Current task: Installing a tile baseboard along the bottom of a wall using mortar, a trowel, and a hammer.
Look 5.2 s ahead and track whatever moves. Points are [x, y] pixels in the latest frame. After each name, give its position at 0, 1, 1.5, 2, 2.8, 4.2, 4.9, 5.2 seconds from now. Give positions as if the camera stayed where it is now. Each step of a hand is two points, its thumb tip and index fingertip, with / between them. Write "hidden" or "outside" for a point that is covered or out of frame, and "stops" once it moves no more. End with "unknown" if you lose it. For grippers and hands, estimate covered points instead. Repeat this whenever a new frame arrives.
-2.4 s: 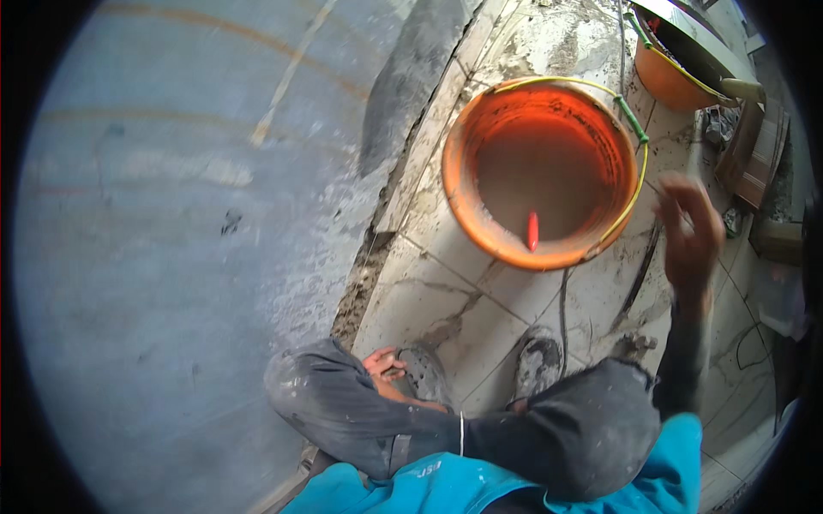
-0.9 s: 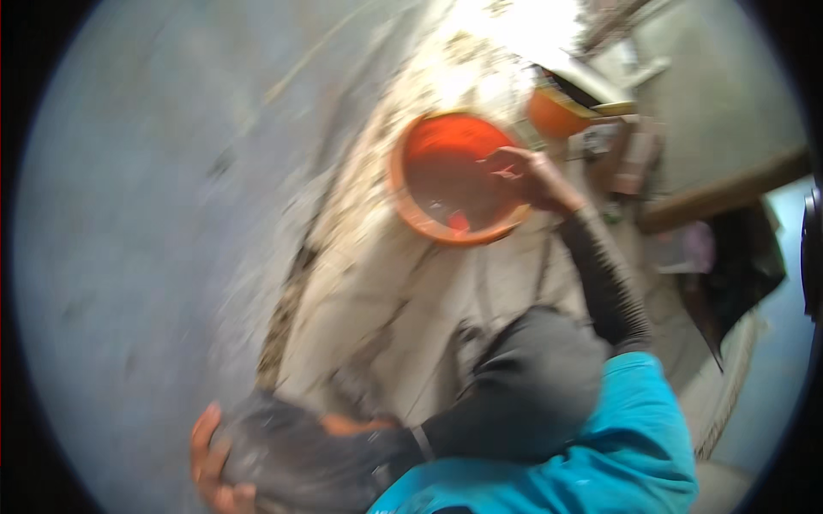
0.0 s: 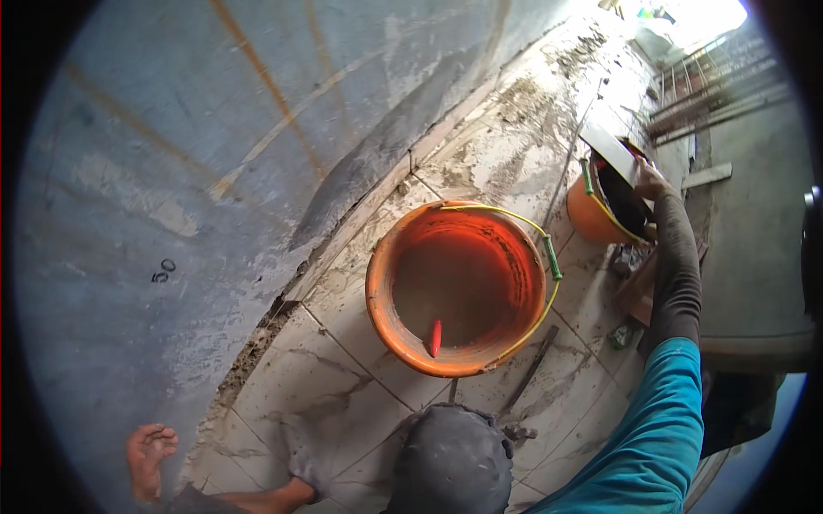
long baseboard tile with ribbed brown back: [615, 154] [244, 447] [252, 421] [247, 375] [277, 340] [256, 354] stops
left hand: [157, 439]/[160, 427] [234, 464]/[229, 441] [246, 443]/[242, 438] [233, 404]/[228, 400] [239, 393]/[238, 396] [225, 402]/[226, 406] stops
right hand: [636, 190]/[638, 152] [264, 446]/[228, 435] [276, 402]/[276, 398] [267, 348]/[265, 343] [304, 315]/[316, 291] [273, 323]/[296, 298] [276, 323]/[300, 298] [280, 320]/[303, 298]

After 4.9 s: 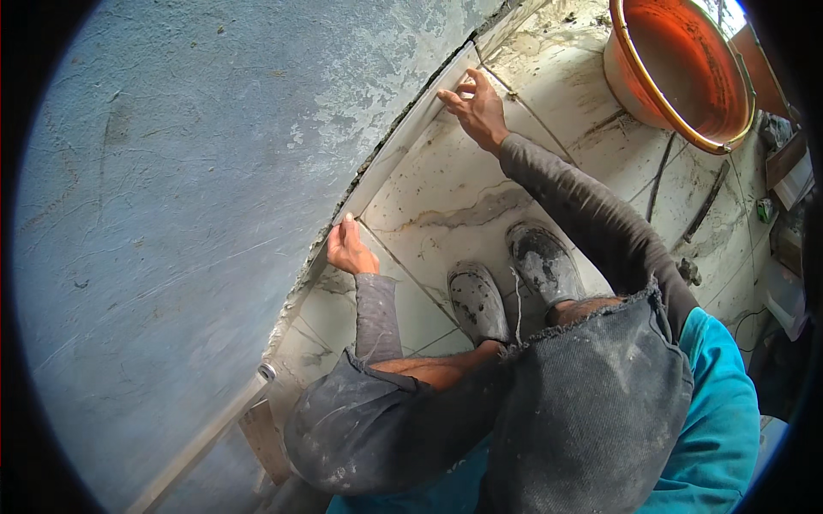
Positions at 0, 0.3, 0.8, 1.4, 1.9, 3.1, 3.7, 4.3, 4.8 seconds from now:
long baseboard tile with ribbed brown back: [403, 137] [408, 135] [406, 135] [402, 136] [408, 133] [403, 143] [405, 141] [452, 162] [497, 231]
left hand: [347, 218]/[346, 218] [351, 216]/[348, 217] [349, 219]/[345, 220] [346, 220]/[344, 223] [347, 219]/[346, 221] [349, 218]/[350, 221] [354, 215]/[354, 221] [407, 246]/[387, 237] [550, 278]/[560, 211]
right hand: [439, 93]/[466, 72] [444, 92]/[469, 73] [441, 93]/[467, 73] [438, 94]/[462, 71] [443, 93]/[467, 70] [430, 128]/[446, 104] [434, 124]/[450, 103] [492, 128]/[488, 133] [614, 211]/[599, 205]

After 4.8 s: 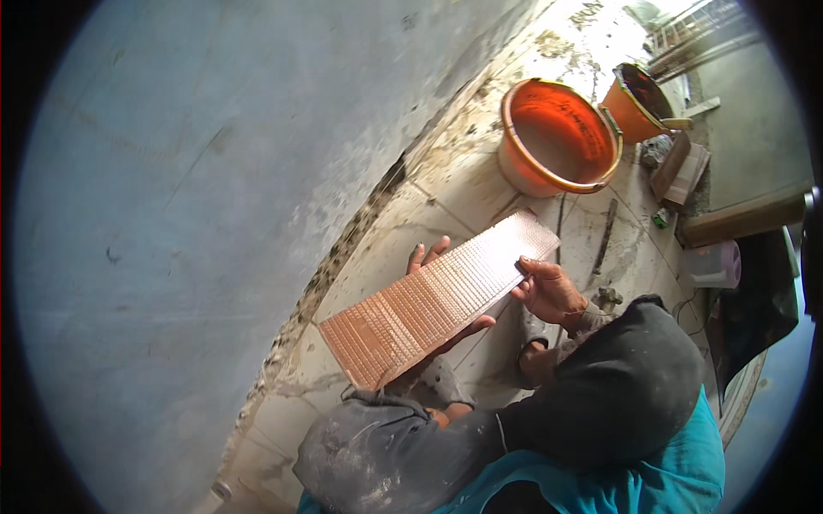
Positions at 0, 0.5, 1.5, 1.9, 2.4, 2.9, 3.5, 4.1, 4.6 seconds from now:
long baseboard tile with ribbed brown back: [440, 297] [435, 156] [517, 101] [565, 100] [613, 139] [610, 171] [603, 170] [580, 182] [622, 188]
trowel with wooden handle: [673, 123] [673, 123] [679, 125] [679, 142] [698, 177] [636, 145] [653, 174] [645, 191] [658, 163]
orange bucket of dark mortar: [639, 104] [639, 104] [638, 99] [645, 114] [668, 160] stops
left hand: [491, 318]/[485, 267] [488, 231]/[469, 140] [480, 65]/[532, 108] [540, 47]/[572, 60] [595, 95]/[615, 96] [602, 147]/[617, 143] [591, 152]/[614, 156] [561, 162]/[587, 160] [610, 166]/[627, 165]
right hand: [525, 258]/[513, 258] [657, 153]/[655, 149] [663, 136]/[662, 139] [652, 140]/[651, 142] [695, 219]/[702, 213] [639, 162]/[641, 165] [678, 196]/[673, 193] [680, 215]/[680, 217] [670, 212]/[680, 195]

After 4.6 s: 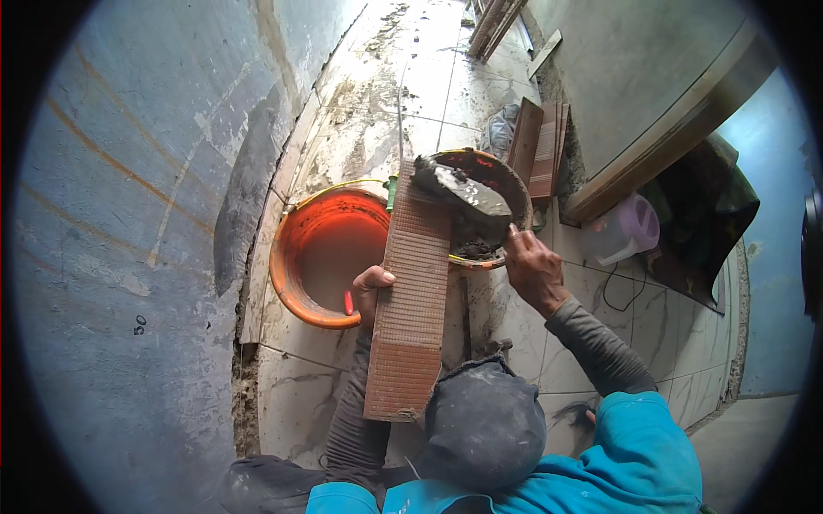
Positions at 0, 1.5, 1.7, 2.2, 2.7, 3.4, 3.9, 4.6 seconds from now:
long baseboard tile with ribbed brown back: [413, 290] [412, 276] [377, 275] [371, 297] [373, 304] [391, 289] [376, 293] [373, 304]
trowel with wooden handle: [473, 200] [471, 224] [498, 195] [449, 201] [459, 237] [442, 240] [486, 184] [452, 206]
left hand: [387, 277]/[412, 255] [377, 263]/[399, 236] [353, 280]/[378, 249] [337, 295]/[358, 265] [340, 299]/[355, 275] [358, 278]/[372, 241] [340, 294]/[357, 260] [341, 303]/[354, 272]
right hand: [509, 253]/[515, 225] [514, 266]/[512, 253] [543, 252]/[539, 234] [467, 217]/[464, 213] [504, 246]/[510, 245] [482, 287]/[479, 268] [496, 208]/[499, 202] [480, 226]/[479, 222]

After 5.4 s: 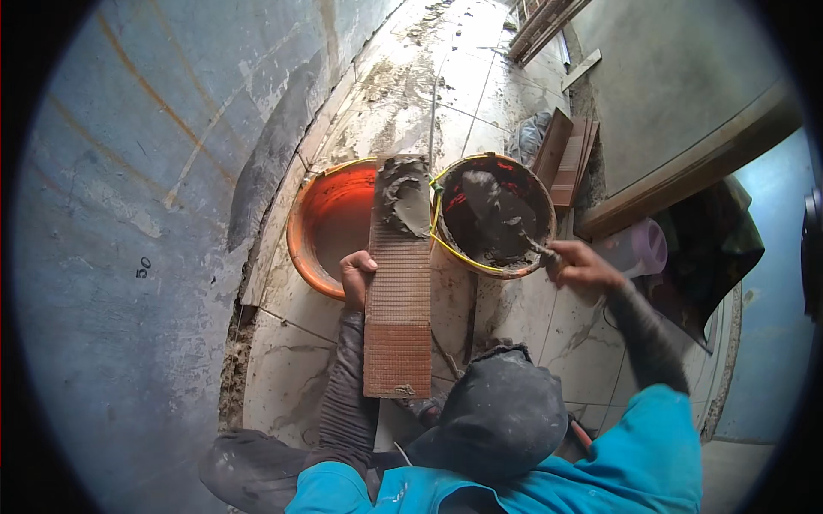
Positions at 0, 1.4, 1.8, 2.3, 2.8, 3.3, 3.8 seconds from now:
long baseboard tile with ribbed brown back: [400, 276] [370, 279] [374, 278] [413, 273] [351, 262] [354, 273] [356, 277]
trowel with wooden handle: [507, 218] [477, 210] [503, 246] [443, 248] [527, 201] [494, 217] [502, 245]
left hand: [368, 264]/[379, 250] [337, 272]/[345, 257] [349, 264]/[354, 254] [378, 245]/[371, 250] [324, 253]/[328, 239] [311, 280]/[316, 251] [315, 270]/[338, 228]
right hand: [558, 274]/[544, 264] [514, 226]/[512, 222] [555, 259]/[554, 259] [461, 290]/[470, 271] [575, 243]/[574, 233] [533, 237]/[529, 233] [555, 251]/[560, 248]

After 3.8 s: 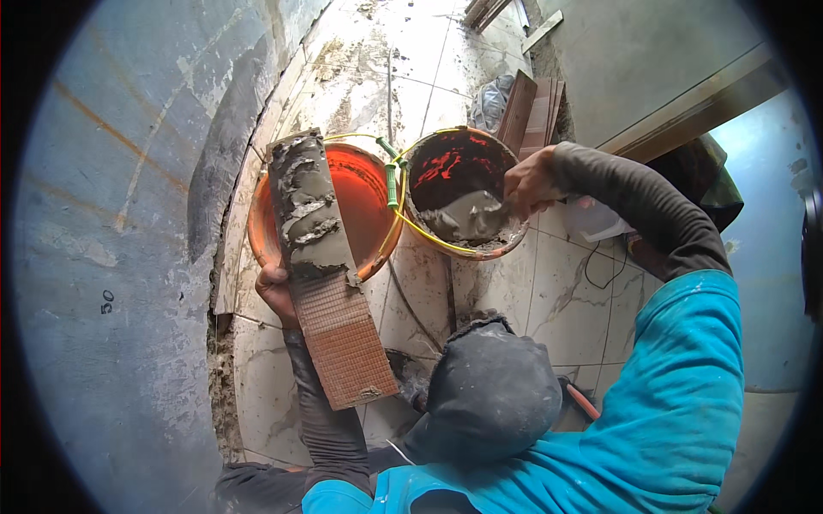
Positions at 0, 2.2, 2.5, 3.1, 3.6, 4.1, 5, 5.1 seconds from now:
long baseboard tile with ribbed brown back: [325, 270] [346, 263] [321, 261] [321, 260] [302, 271] [313, 263] [343, 255] [345, 251]
trowel with wooden handle: [476, 216] [392, 265] [452, 265] [458, 178] [446, 192] [448, 221] [472, 250] [448, 248]
left hand: [280, 269]/[299, 220] [282, 216]/[303, 196] [256, 219]/[275, 190] [269, 231]/[290, 210] [255, 246]/[280, 220] [258, 240]/[281, 218] [281, 218]/[297, 191] [280, 215]/[299, 191]
right hand: [532, 217]/[537, 214] [435, 294]/[432, 275] [505, 278]/[496, 261] [481, 213]/[473, 205] [474, 226]/[463, 213] [469, 250]/[467, 244] [531, 318]/[510, 306] [487, 316]/[473, 296]

